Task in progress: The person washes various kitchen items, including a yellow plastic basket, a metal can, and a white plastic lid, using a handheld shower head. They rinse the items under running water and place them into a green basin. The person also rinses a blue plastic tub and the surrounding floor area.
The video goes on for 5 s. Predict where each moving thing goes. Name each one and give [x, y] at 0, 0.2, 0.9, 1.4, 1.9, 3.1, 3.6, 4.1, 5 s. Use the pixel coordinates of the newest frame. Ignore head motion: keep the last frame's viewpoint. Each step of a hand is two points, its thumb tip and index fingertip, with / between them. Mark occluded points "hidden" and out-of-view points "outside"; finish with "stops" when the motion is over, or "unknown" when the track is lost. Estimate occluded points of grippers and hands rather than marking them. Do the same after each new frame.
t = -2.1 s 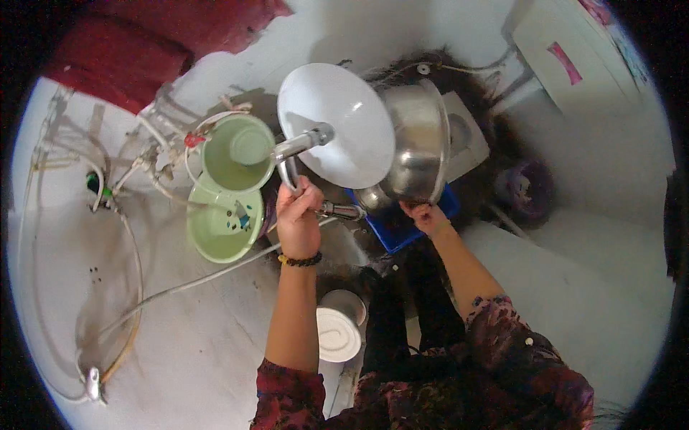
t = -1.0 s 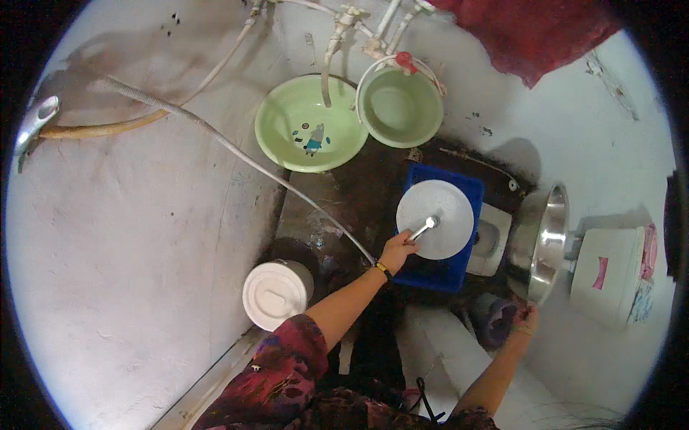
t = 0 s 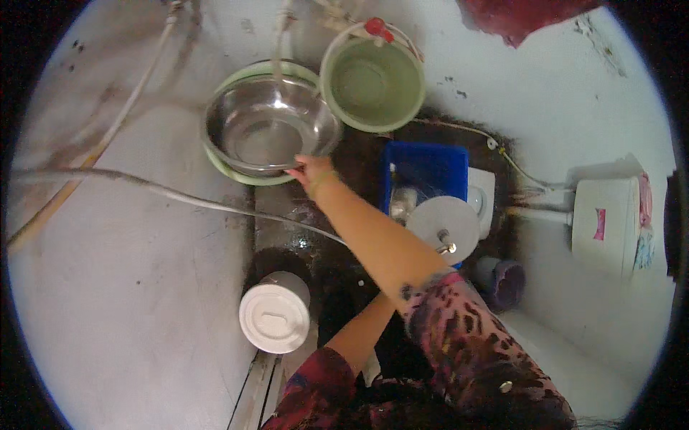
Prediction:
round handheld shower head: [442, 230] [440, 228] [407, 239] [395, 230] [399, 213] [445, 206] [453, 223] [448, 231] [472, 219]
large steel basin: [271, 126] [275, 126] [260, 136] stops
smaller steel bowl: [404, 204] [404, 204] [404, 204] [405, 202] [428, 195] [480, 195] [469, 206] [473, 222] [454, 195]
left hand: [442, 282]/[446, 269] [423, 263]/[425, 257] [382, 269]/[382, 259] [372, 257]/[373, 245] [383, 241]/[381, 228] [414, 237]/[417, 220] [422, 244]/[426, 234] [419, 250]/[423, 239] [443, 251]/[447, 238]
right hand: [299, 154]/[300, 153] [291, 159]/[294, 152] [416, 246]/[414, 248] [411, 230]/[395, 231] [418, 225]/[417, 218] [465, 211]/[463, 207] [467, 233]/[468, 225] [483, 222]/[485, 222] [458, 238]/[458, 238]

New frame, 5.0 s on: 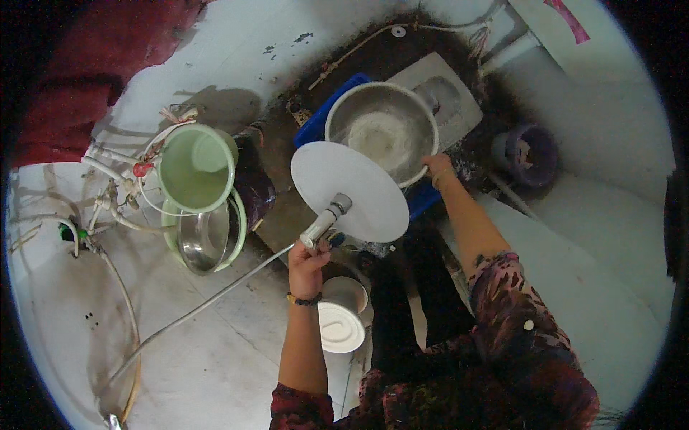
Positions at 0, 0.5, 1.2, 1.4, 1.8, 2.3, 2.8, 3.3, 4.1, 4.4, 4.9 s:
round handheld shower head: [349, 191] [353, 169] [326, 178] [343, 194] [378, 230] [353, 197] [369, 213] [348, 216] [365, 213] stops
smaller steel bowl: [381, 133] [404, 113] [428, 89] [438, 83] [268, 229] [207, 223] [207, 229] stops
left hand: [328, 254]/[322, 241] [323, 236]/[319, 217] [325, 231]/[320, 212] [342, 234]/[338, 227] [358, 245]/[358, 236] [350, 234]/[352, 227] [361, 244]/[359, 240] [348, 258]/[344, 254] [360, 250]/[358, 247] stops
right hand: [426, 164]/[430, 162] [437, 146]/[438, 149] [445, 85]/[452, 82] [493, 65]/[499, 65] [292, 198]/[295, 199] [212, 229]/[220, 226] [401, 147]/[396, 143] [402, 189]/[404, 190] [392, 181]/[393, 181] [386, 179]/[383, 181] [391, 153]/[403, 144]

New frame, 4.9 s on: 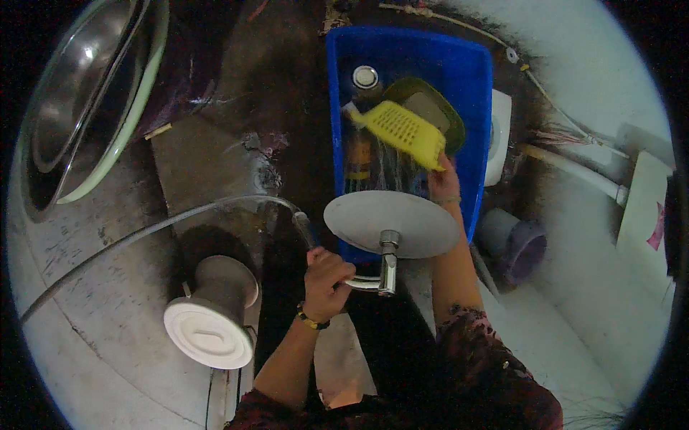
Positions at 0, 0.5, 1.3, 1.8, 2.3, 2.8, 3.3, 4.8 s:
round handheld shower head: [391, 225] [395, 227] [391, 224] [389, 227] [387, 226] [375, 225] [398, 226] [387, 223]
yellow perforated plastic basket: [403, 132] [408, 142] [414, 138] [417, 120] [408, 131] [403, 133] [396, 160] [403, 139]
translucent yellow plastic bowl: [427, 110] [427, 110] [427, 110] [427, 110] [414, 135] [417, 126] [396, 165] [392, 139]
left hand: [349, 278]/[349, 275] [347, 280]/[350, 276] [344, 277]/[347, 273] [345, 278]/[347, 274] [342, 280]/[344, 275] [334, 280]/[337, 275] [349, 280]/[352, 277] [342, 279]/[344, 273]
right hand: [440, 153]/[447, 151] [393, 170]/[388, 152] [424, 165]/[427, 161] [455, 126]/[467, 129] [435, 142]/[446, 138] [396, 162]/[396, 158] [428, 177]/[432, 168] [407, 165]/[406, 166]

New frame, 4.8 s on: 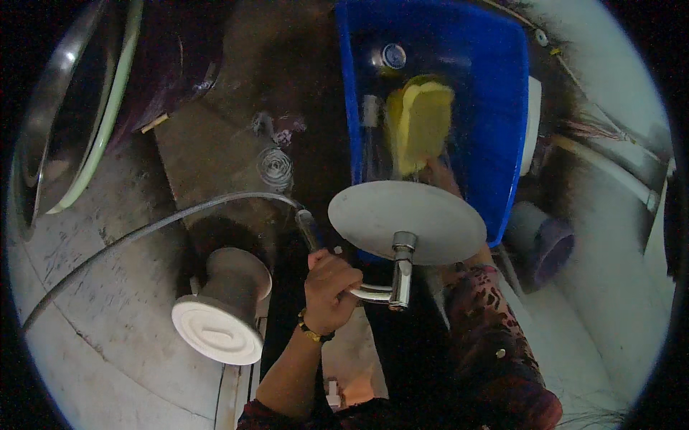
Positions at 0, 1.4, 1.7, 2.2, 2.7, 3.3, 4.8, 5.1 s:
round handheld shower head: [407, 223] [439, 248] [437, 255] [423, 250] [437, 255] [424, 258] [403, 242] [405, 245]
yellow perforated plastic basket: [422, 124] [554, 102] [555, 98] [434, 40] [44, 111] [52, 109] stops
translucent yellow plastic bowl: [410, 124] [546, 112] [546, 108] [314, 133] [50, 139] [59, 116] stops
small white bottle: [370, 110] [370, 110] [370, 110] [370, 110] [370, 110] [370, 110] [447, 124] [438, 141]
blue plastic peeler: hidden hidden hidden hidden [432, 104] [432, 104] [452, 111] [414, 147]
left hand: [354, 288]/[356, 281] [382, 298]/[387, 294] [387, 296]/[392, 290] [388, 291]/[396, 282] [397, 297]/[405, 287] [382, 294]/[396, 286] [360, 290]/[369, 280] [363, 289]/[373, 280]
right hand: [427, 152]/[425, 153] [593, 116]/[602, 121] [598, 105]/[604, 109] [566, 72]/[516, 74] unknown

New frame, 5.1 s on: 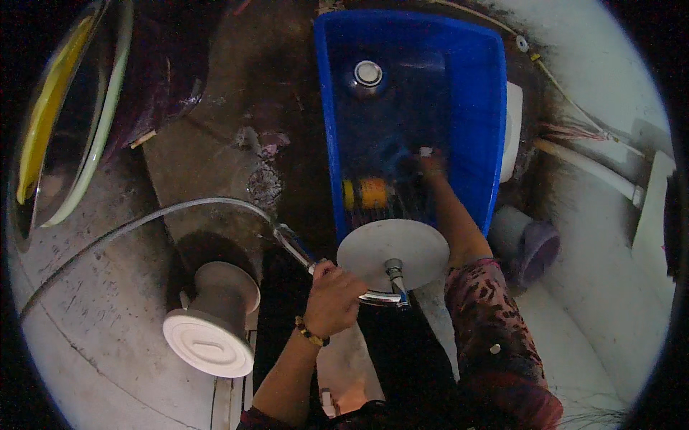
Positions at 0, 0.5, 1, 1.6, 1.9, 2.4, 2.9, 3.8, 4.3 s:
round handheld shower head: [393, 255] [389, 257] [392, 259] [398, 269] [403, 274] [398, 268] [399, 242] [422, 245] [413, 242]
small white bottle: [426, 153] [412, 168] [394, 187] [316, 177] hidden hidden hidden hidden hidden
blue plastic peeler: [403, 159] [397, 165] [391, 172] [381, 87] hidden [54, 91] stops
clear jar with yellow lid: [369, 193] [369, 193] [369, 193] [369, 193] [369, 193] [369, 193] [404, 154] [402, 148] [443, 147]
left hand: [352, 298]/[361, 289] [353, 298]/[362, 290] [355, 301]/[368, 289] [367, 303]/[376, 293] [372, 308]/[381, 298] [363, 306]/[373, 298] [352, 292]/[358, 289] [363, 293]/[375, 288] [362, 292]/[367, 286]
right hand: [409, 155]/[420, 146] [383, 178]/[387, 165] [403, 196]/[402, 178] [387, 162]/[407, 121] unknown

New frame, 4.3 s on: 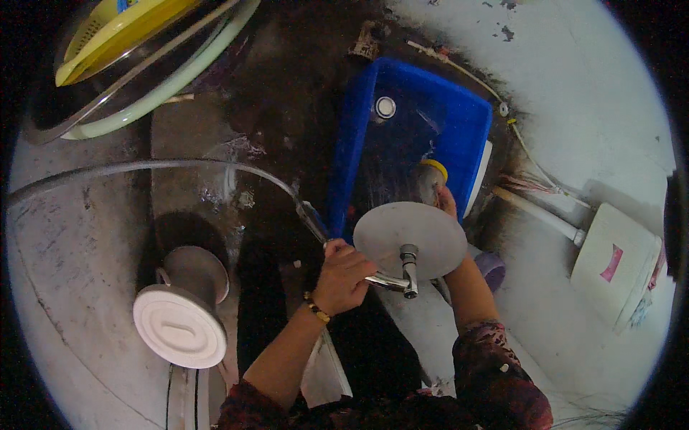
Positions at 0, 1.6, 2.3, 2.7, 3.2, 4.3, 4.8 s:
round handheld shower head: [410, 241] [391, 252] [379, 238] [390, 234] [393, 240] [404, 238] [417, 246]
clear jar with yellow lid: [430, 180] outside stops
small steel cup: [384, 107] [383, 136] [383, 141] [394, 165] [401, 162] [393, 189] [429, 194]
left hand: [365, 277]/[372, 271] [351, 282]/[363, 277] [339, 275]/[346, 267] [342, 273]/[349, 266] [348, 273]/[357, 269] [364, 275]/[372, 269] [374, 278]/[385, 273]
right hand: [440, 189]/[428, 182] [379, 149]/[387, 121] [392, 135]/[384, 134] [399, 181]/[400, 168] [400, 168]/[413, 160] [412, 193]/[425, 174] [419, 215]/[424, 202]

